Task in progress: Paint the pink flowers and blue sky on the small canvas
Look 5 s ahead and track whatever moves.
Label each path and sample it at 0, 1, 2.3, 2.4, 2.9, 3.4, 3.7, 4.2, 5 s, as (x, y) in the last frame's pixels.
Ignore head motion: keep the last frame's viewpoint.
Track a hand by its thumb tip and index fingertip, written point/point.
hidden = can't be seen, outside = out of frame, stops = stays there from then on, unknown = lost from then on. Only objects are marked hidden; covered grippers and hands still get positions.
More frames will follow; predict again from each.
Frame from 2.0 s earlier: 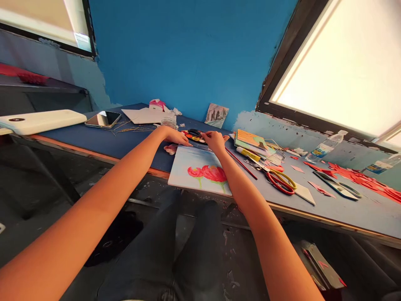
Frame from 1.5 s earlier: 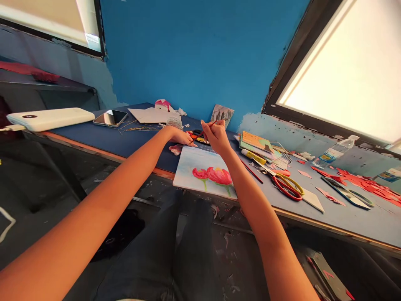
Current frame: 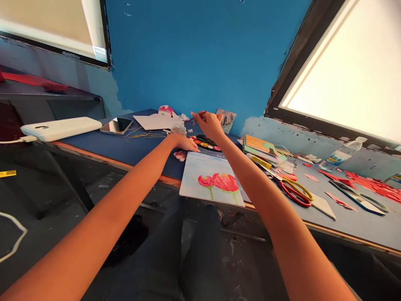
short red paintbrush: (200, 115) (214, 142) (212, 142) (213, 141) (214, 141) (216, 140) (215, 140) (214, 142) (240, 153)
right hand: (193, 112)/(196, 128) (211, 140)/(211, 144) (209, 140)/(209, 144) (212, 139)/(211, 144) (212, 139)/(212, 145) (213, 140)/(212, 144) (211, 140)/(211, 144) (209, 142)/(209, 146) (248, 138)/(240, 152)

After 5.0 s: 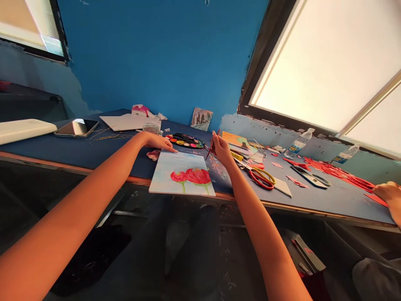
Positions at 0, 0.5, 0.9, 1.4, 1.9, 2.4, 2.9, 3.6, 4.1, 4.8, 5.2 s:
short red paintbrush: (211, 147) (206, 152) (206, 150) (199, 154) (199, 153) (198, 153) (195, 156) (195, 158) (195, 158) (196, 155) (195, 148)
right hand: (215, 132)/(212, 146) (206, 138)/(207, 151) (208, 136)/(207, 150) (200, 141)/(200, 152) (200, 141)/(200, 153) (200, 140)/(199, 153) (200, 139)/(202, 153) (197, 143)/(205, 157) (197, 144)/(205, 158) (199, 140)/(205, 156) (201, 135)/(200, 152)

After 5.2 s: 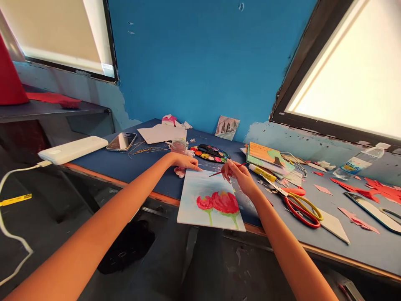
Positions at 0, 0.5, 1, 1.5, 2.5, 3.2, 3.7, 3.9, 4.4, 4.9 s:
short red paintbrush: (222, 171) (213, 156) (214, 145) (214, 147) (214, 160) (215, 171) (224, 160) (223, 139) (212, 145) (212, 148)
right hand: (230, 160)/(227, 175) (210, 152)/(211, 156) (210, 140)/(211, 147) (209, 149)/(209, 153) (209, 154)/(216, 166) (211, 168)/(219, 176) (218, 157)/(223, 167) (218, 133)/(221, 144) (209, 142)/(212, 149) (208, 146)/(209, 152)

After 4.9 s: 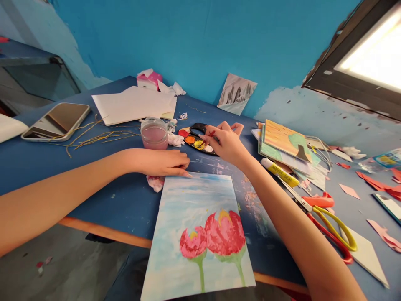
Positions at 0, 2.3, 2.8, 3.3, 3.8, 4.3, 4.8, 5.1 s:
short red paintbrush: (209, 136) (176, 171) (183, 163) (181, 166) (213, 137) (207, 140) (192, 209) (180, 215)
left hand: (190, 176)/(177, 175) (183, 178)/(173, 178) (178, 166)/(167, 173) (181, 168)/(170, 176) (188, 169)/(181, 177) stops
right hand: (203, 134)/(204, 142) (167, 169)/(175, 176) (174, 160)/(180, 167) (174, 161)/(180, 168) (209, 130)/(212, 139) (205, 137)/(206, 143) (185, 201)/(200, 208) (166, 220)/(181, 224)

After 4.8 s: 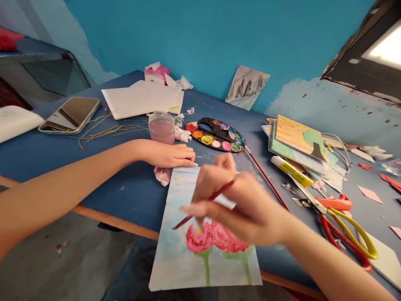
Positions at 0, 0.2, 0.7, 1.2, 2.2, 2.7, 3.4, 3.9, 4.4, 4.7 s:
short red paintbrush: (204, 204) (189, 210) (189, 209) (230, 118) (247, 122) (237, 186) (229, 248) (210, 255) (303, 155) (292, 192)
left hand: (196, 165)/(187, 170) (196, 164)/(188, 171) (195, 165)/(187, 172) (197, 165)/(187, 170) (199, 166)/(187, 172) (200, 166)/(186, 170) (197, 166)/(187, 171) (197, 166)/(185, 171) (200, 168)/(187, 169) (205, 159)/(193, 161)
right hand: (197, 196)/(211, 204) (176, 214)/(190, 219) (177, 212)/(190, 216) (223, 108)/(218, 119) (232, 121)/(233, 138) (234, 179)/(237, 193) (215, 240)/(221, 248) (194, 255)/(209, 261) (310, 149)/(275, 141) (287, 188)/(268, 175)

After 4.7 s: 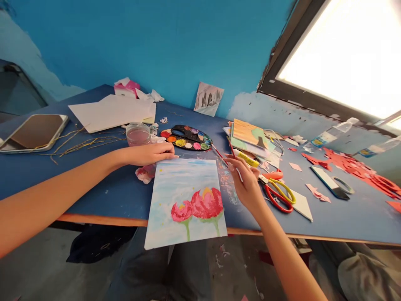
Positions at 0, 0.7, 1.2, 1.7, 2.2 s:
small canvas with pink flowers and blue sky: (186, 201) (186, 173) outside (98, 40) (187, 89)
short red paintbrush: (236, 168) (236, 140) (176, 131) (152, 136) (238, 162)
left hand: (177, 156)/(169, 160) (183, 112)/(180, 114) outside outside (120, 11)/(106, 23)
right hand: (233, 166)/(223, 160) (235, 143)/(226, 141) (170, 128)/(172, 134) (151, 138)/(152, 137) (268, 158)/(248, 139)

